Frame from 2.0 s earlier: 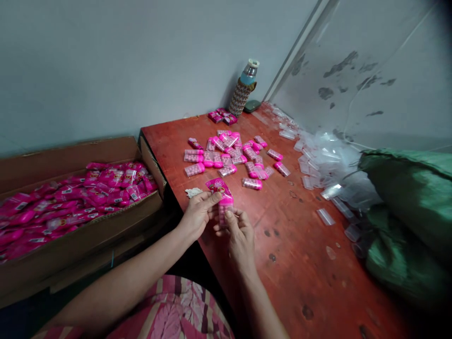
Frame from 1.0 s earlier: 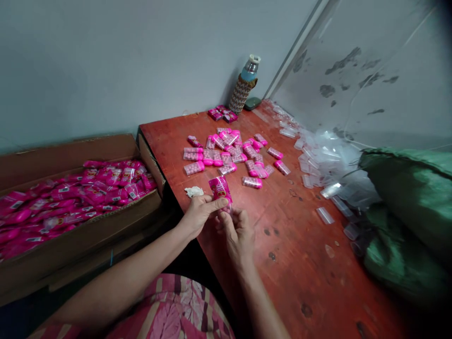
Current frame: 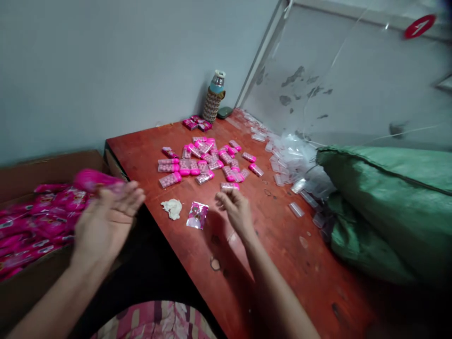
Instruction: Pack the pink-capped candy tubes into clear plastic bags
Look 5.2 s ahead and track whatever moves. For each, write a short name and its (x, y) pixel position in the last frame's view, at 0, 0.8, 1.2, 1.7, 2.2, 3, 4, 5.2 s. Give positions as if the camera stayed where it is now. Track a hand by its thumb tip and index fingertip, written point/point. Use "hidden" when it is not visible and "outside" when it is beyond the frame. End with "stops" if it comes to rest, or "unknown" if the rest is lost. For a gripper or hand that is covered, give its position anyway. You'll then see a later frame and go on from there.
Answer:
pink-capped candy tube: (230, 187) (230, 187) (230, 187) (230, 187) (230, 187) (230, 187) (227, 201) (198, 222)
pink printed plastic sleeve: (197, 216) (197, 216) (197, 216) (200, 216) (190, 217) (183, 209) (182, 207) (191, 203)
left hand: (115, 190)/(129, 190) (195, 218)/(197, 204) (196, 220)/(205, 215) (202, 221)/(201, 226) (191, 212)/(190, 216) (181, 204)/(181, 206) (178, 201)/(177, 201) (196, 210)/(196, 218)
right hand: (218, 194)/(218, 196) (266, 168)/(268, 165) (221, 211)/(220, 206) (208, 215)/(210, 204) (226, 202)/(221, 204) (239, 203)/(239, 199) (226, 207)/(227, 209) (193, 231)/(192, 237)

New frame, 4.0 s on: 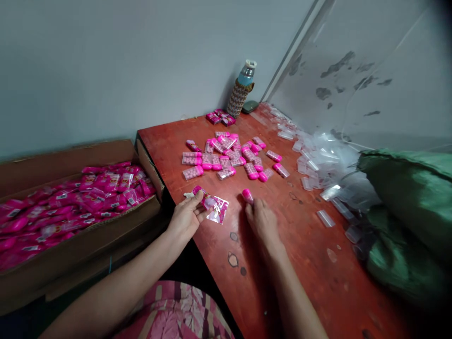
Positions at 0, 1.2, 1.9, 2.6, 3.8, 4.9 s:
pink-capped candy tube: (249, 199) (219, 216) (219, 216) (213, 213) (142, 178) hidden
pink printed plastic sleeve: (205, 200) (215, 197) (214, 201) (212, 207) (138, 175) hidden
left hand: (202, 193)/(201, 193) (220, 204)/(219, 212) (220, 209)/(219, 215) (218, 216)/(216, 223) (140, 188)/(164, 186) (218, 214)/(223, 209)
right hand: (248, 205)/(248, 207) (215, 224)/(213, 229) (218, 226)/(215, 232) (214, 227)/(210, 235) (220, 224)/(218, 225) (235, 217)/(234, 215)

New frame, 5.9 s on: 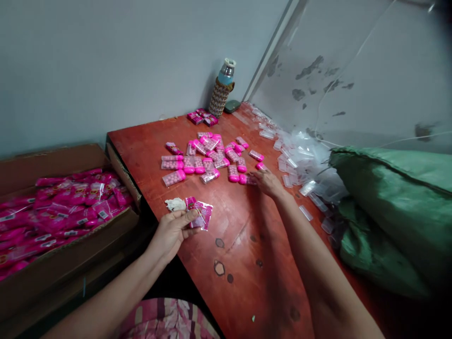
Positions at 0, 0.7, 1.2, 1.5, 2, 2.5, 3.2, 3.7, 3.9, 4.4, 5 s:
pink-capped candy tube: (247, 179) (211, 230) (206, 227) (204, 225) (206, 224) (206, 225) (204, 225) (111, 193) hidden hidden hidden
pink printed plastic sleeve: (196, 213) (196, 208) (196, 205) (197, 204) (201, 203) (202, 205) (202, 216) (107, 191) hidden hidden hidden
left hand: (198, 211)/(197, 216) (197, 205)/(195, 207) (201, 209)/(200, 212) (203, 212)/(201, 216) (206, 214)/(201, 222) (207, 214)/(203, 224) (207, 226)/(206, 234) (143, 205)/(159, 202) (205, 227)/(206, 213) (206, 228)/(212, 219) (215, 226)/(212, 233)
right hand: (254, 178)/(249, 176) (216, 237)/(217, 238) (210, 234)/(210, 235) (208, 235)/(207, 235) (210, 234)/(210, 235) (208, 233)/(211, 232) (212, 236)/(214, 227) (222, 222)/(219, 228) (222, 228)/(220, 232) (216, 220)/(222, 209) (230, 200)/(229, 197)

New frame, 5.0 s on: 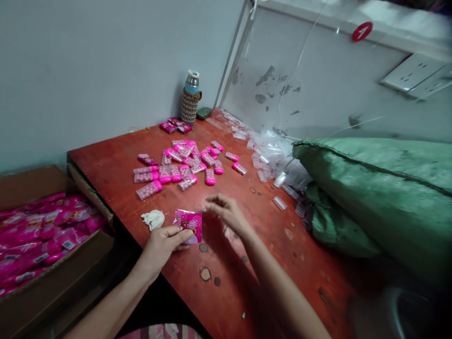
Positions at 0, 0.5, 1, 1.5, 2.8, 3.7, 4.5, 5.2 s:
pink-capped candy tube: (239, 169) (238, 172) (214, 217) (207, 234) (194, 236) (191, 235) (175, 238) (134, 240)
pink printed plastic sleeve: (188, 226) (177, 215) (177, 212) (173, 219) (185, 219) (187, 223) (171, 233) (129, 239)
left hand: (194, 231)/(192, 240) (179, 214)/(178, 216) (174, 209)/(173, 211) (171, 215)/(171, 217) (197, 230)/(194, 236) (193, 231)/(193, 241) (175, 243)/(183, 252) (142, 248)/(149, 255)
right hand: (208, 203)/(207, 200) (236, 177)/(238, 175) (213, 223)/(213, 218) (205, 242)/(207, 246) (193, 244)/(191, 250) (192, 247)/(190, 253) (188, 248)/(185, 248) (148, 245)/(154, 246)

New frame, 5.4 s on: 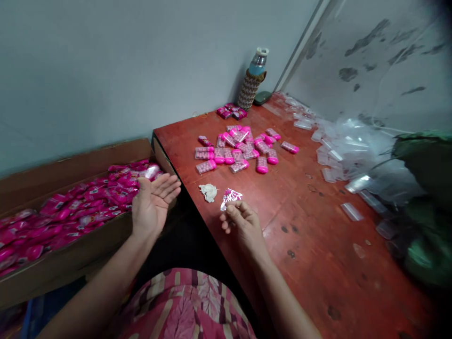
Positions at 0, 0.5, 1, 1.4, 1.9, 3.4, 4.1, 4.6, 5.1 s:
pink-capped candy tube: (262, 165) (262, 165) (262, 165) (262, 165) (265, 180) (243, 203) (246, 204) (161, 162) hidden
pink printed plastic sleeve: (231, 199) (231, 199) (242, 201) (234, 201) (223, 193) (241, 191) (245, 198) (159, 165) hidden
left hand: (145, 181)/(173, 181) (233, 206)/(237, 200) (240, 208)/(239, 195) (237, 203)/(233, 212) (226, 187)/(224, 190) (247, 199)/(241, 209) (250, 208)/(248, 217) (167, 168)/(185, 166) (231, 205)/(238, 201)
right hand: (228, 206)/(227, 207) (250, 211)/(248, 217) (248, 200)/(252, 193) (268, 169)/(260, 162) (267, 186)/(270, 181) (243, 212)/(242, 213) (248, 215)/(250, 211) (246, 210)/(248, 215) (251, 209)/(249, 215)

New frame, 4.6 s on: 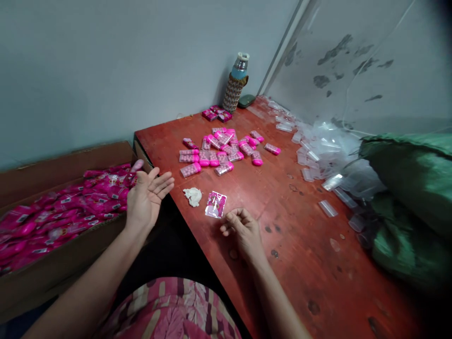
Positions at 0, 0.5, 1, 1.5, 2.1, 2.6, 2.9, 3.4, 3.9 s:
pink-capped candy tube: (256, 158) (256, 158) (256, 158) (257, 158) (244, 193) (224, 208) (224, 206) (223, 202) (220, 204)
pink printed plastic sleeve: (215, 204) (215, 204) (225, 200) (217, 189) (203, 185) (211, 189) (216, 187) (219, 189) (215, 194)
left hand: (143, 174)/(164, 171) (215, 209)/(222, 204) (224, 204)/(226, 204) (219, 194)/(216, 202) (205, 184)/(204, 186) (216, 189)/(218, 194) (222, 194)/(221, 198) (227, 197)/(224, 206) (226, 202)/(223, 212)
right hand: (228, 213)/(230, 218) (233, 212)/(232, 218) (230, 203)/(233, 195) (262, 159)/(251, 152) (243, 189)/(246, 193) (224, 210)/(225, 209) (224, 210)/(223, 211) (225, 208)/(226, 210) (223, 210)/(223, 214)

